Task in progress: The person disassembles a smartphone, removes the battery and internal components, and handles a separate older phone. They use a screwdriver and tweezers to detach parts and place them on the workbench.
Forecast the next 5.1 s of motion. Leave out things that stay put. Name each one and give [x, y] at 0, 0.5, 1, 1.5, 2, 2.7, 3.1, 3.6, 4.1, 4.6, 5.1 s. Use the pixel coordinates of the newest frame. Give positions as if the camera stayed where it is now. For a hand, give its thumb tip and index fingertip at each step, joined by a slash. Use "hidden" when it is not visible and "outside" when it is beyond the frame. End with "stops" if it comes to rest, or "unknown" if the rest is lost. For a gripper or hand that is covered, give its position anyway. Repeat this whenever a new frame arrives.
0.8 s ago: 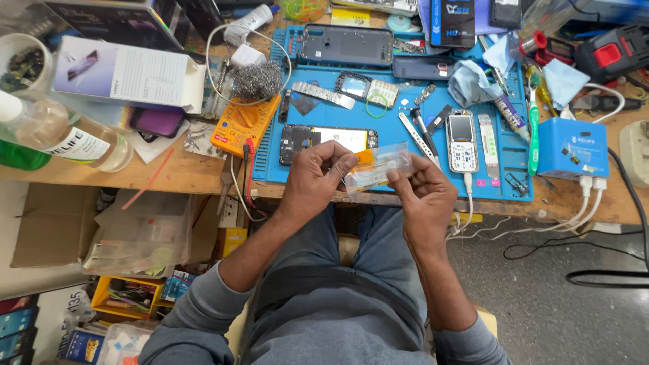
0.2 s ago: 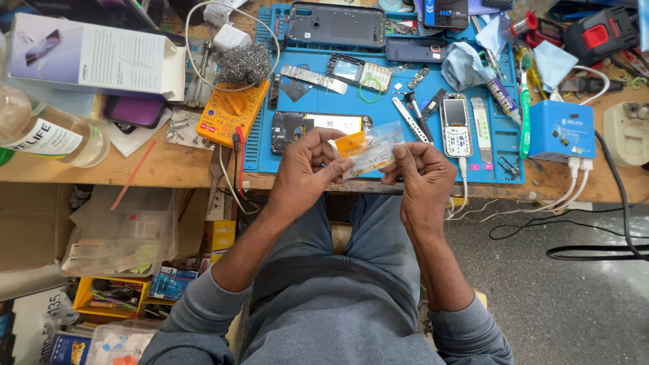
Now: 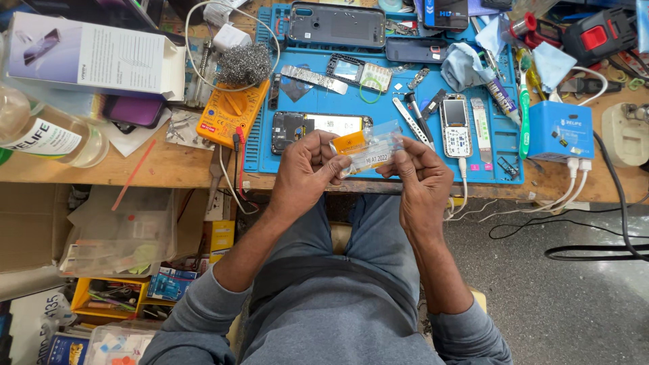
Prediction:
clear plastic parts packet with orange label: [367, 149] [351, 144] [352, 144] [357, 139] [377, 147] [375, 148] [356, 157] [363, 171] [371, 167] [371, 177] [367, 186]
left hand: [347, 159]/[342, 141] [356, 162]/[347, 139] [357, 172]/[335, 130] [360, 171]/[356, 161] [361, 169]/[366, 171] [371, 177]/[360, 189] [362, 174]/[374, 182] [373, 194]/[367, 196] [352, 158]/[358, 158] [363, 172]/[362, 165] [365, 171]/[364, 167]
right hand: [398, 153]/[396, 141] [379, 167]/[391, 144] [373, 180]/[378, 152] [376, 178]/[382, 155] [391, 165]/[397, 153] [379, 184]/[385, 162] [380, 180]/[381, 173] [384, 178]/[391, 144] [386, 177]/[404, 146] [384, 170]/[401, 136] [383, 175]/[389, 155]

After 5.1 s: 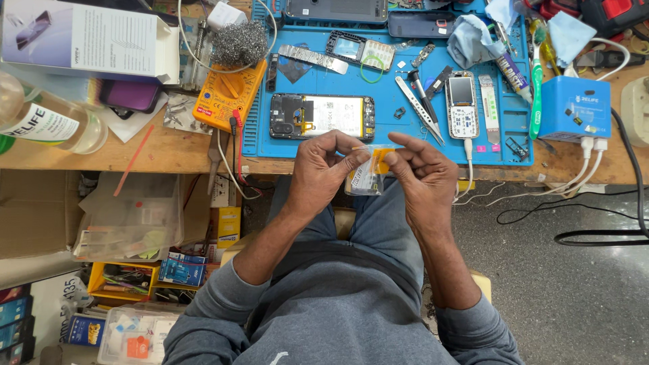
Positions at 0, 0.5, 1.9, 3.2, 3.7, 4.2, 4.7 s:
clear plastic parts packet with orange label: [369, 169] [376, 174] [373, 157] [392, 115] [381, 127] [393, 119] [400, 115]
left hand: [367, 154]/[366, 150] [376, 165]/[376, 146] [369, 155]/[359, 145] [384, 134]/[368, 132] [365, 105]/[359, 102] [375, 110]/[362, 111] [381, 117]/[374, 116]
right hand: [386, 158]/[392, 137] [387, 159]/[391, 144] [392, 151]/[410, 125] [411, 120]/[412, 124] [391, 141]/[398, 145] [394, 131]/[386, 133] [395, 128]/[391, 130]

